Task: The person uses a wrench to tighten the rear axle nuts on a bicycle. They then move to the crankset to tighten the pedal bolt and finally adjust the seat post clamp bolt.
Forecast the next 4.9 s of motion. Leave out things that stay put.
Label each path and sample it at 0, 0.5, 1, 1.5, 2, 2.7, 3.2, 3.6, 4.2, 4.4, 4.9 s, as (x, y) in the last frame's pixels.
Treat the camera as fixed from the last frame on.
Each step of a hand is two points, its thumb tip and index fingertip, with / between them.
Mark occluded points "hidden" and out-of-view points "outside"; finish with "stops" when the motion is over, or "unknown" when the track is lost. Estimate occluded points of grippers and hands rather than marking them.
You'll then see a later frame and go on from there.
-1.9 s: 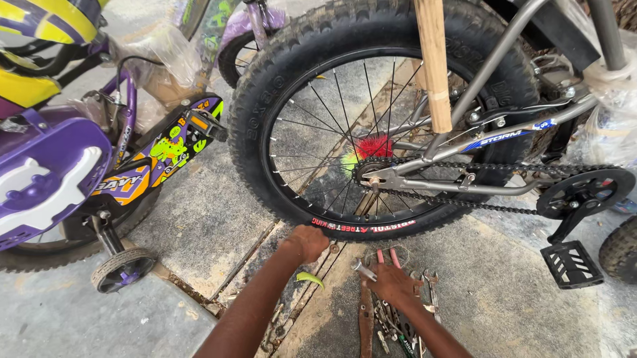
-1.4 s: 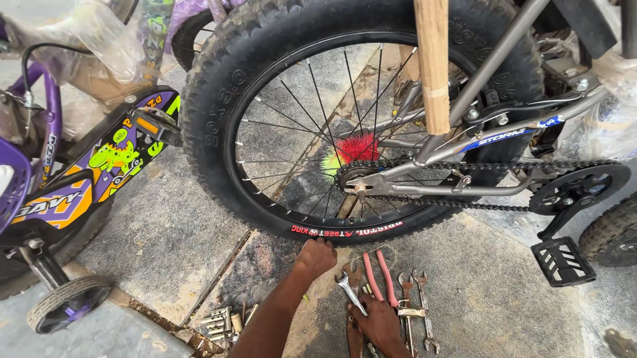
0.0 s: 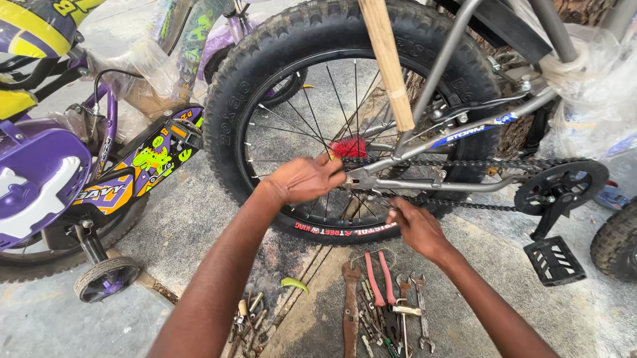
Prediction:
silver open-ended wrench: (392, 206) (363, 191) (370, 189) (370, 191) (369, 186) (372, 186) (366, 189) (367, 189) (371, 190) (367, 193) (367, 187)
right hand: (398, 216)/(389, 210) (376, 200)/(371, 188) (384, 197)/(378, 189) (379, 199)/(375, 190) (377, 195)/(373, 190) (378, 196)/(378, 186) (375, 193)/(375, 188) (378, 195)/(372, 190) (381, 200)/(374, 191) (379, 200)/(373, 192) (376, 198)/(372, 189)

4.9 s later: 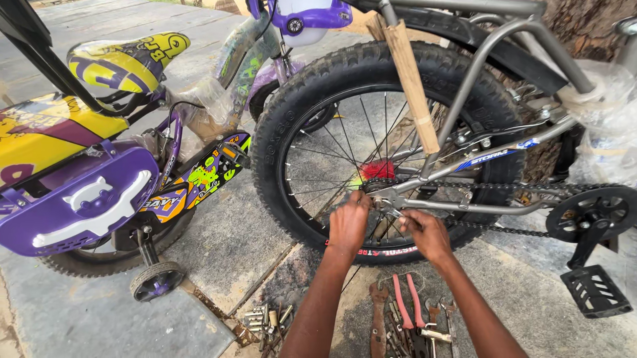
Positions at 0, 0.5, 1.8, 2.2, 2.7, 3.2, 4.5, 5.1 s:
left hand: (359, 213)/(365, 204) (359, 214)/(366, 207) (364, 214)/(366, 204) (353, 212)/(361, 199) (379, 220)/(379, 191) (384, 213)/(373, 189) (379, 217)/(369, 201) (378, 218)/(369, 201)
right hand: (405, 225)/(402, 216) (409, 218)/(408, 208) (403, 211)/(405, 202) (400, 212)/(409, 208) (392, 213)/(412, 211) stops

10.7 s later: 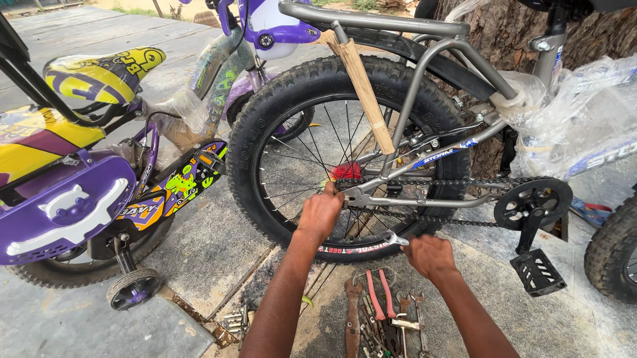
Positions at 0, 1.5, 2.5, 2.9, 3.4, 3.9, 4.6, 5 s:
silver open-ended wrench: (402, 242) (412, 218) (454, 191) (444, 192) (439, 207) (438, 211) (456, 209) (452, 209)
left hand: (330, 206)/(336, 201) (373, 208)/(375, 202) (394, 197)/(401, 194) (384, 206)/(386, 198) (411, 196)/(413, 194) (405, 203)/(417, 182) stops
right hand: (405, 247)/(419, 255) (404, 222)/(404, 233) (436, 188)/(441, 205) (430, 190)/(426, 199) (434, 191)/(422, 199) (434, 194)/(423, 207) (435, 197)/(435, 194) (431, 197)/(433, 196)

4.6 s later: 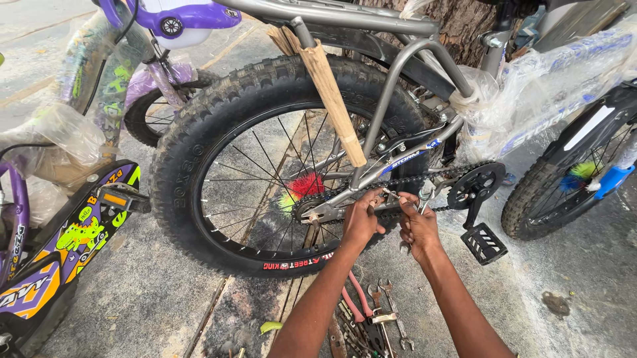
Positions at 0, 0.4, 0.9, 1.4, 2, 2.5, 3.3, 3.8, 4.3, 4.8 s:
silver open-ended wrench: (423, 209) (419, 210) (419, 205) (415, 204) (416, 202) (410, 196) (419, 197) stops
left hand: (370, 217)/(382, 190) (369, 213)/(382, 190) (372, 215)/(382, 190) (377, 208)/(385, 196) (377, 204)/(377, 185) (378, 203)/(387, 190) (387, 208)/(390, 190) (397, 198)/(392, 192) stops
right hand: (401, 200)/(399, 195) (397, 201)/(398, 198) (398, 200)/(397, 197) (397, 198)/(396, 196) (405, 193)/(397, 192) (398, 188)/(398, 198) stops

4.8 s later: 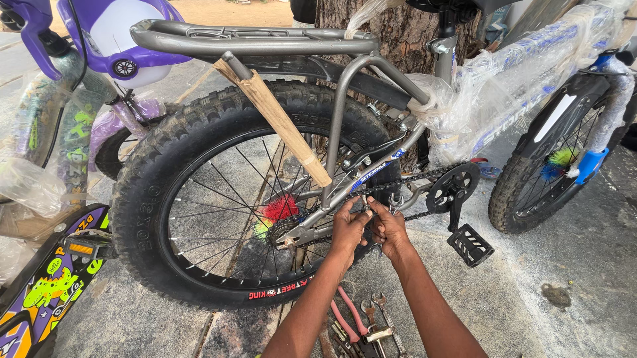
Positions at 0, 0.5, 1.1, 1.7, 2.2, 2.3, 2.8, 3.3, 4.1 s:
silver open-ended wrench: (393, 209) (392, 208) (393, 221) (376, 213) (387, 233) (388, 235) (407, 282) (405, 291) (396, 226)
left hand: (370, 213)/(359, 198) (372, 214)/(363, 199) (370, 219)/(363, 203) (366, 224)/(360, 200) (368, 226)/(362, 206) (368, 230)/(362, 211) (366, 219)/(364, 212) (372, 215)/(364, 215) (371, 216)/(362, 212)
right hand: (370, 199)/(374, 210) (370, 199)/(376, 212) (378, 205)/(381, 221) (370, 215)/(374, 222) (376, 211)/(369, 222) (379, 214)/(374, 228) (401, 260)/(395, 265) (399, 267)/(391, 272) (390, 196)/(378, 201)

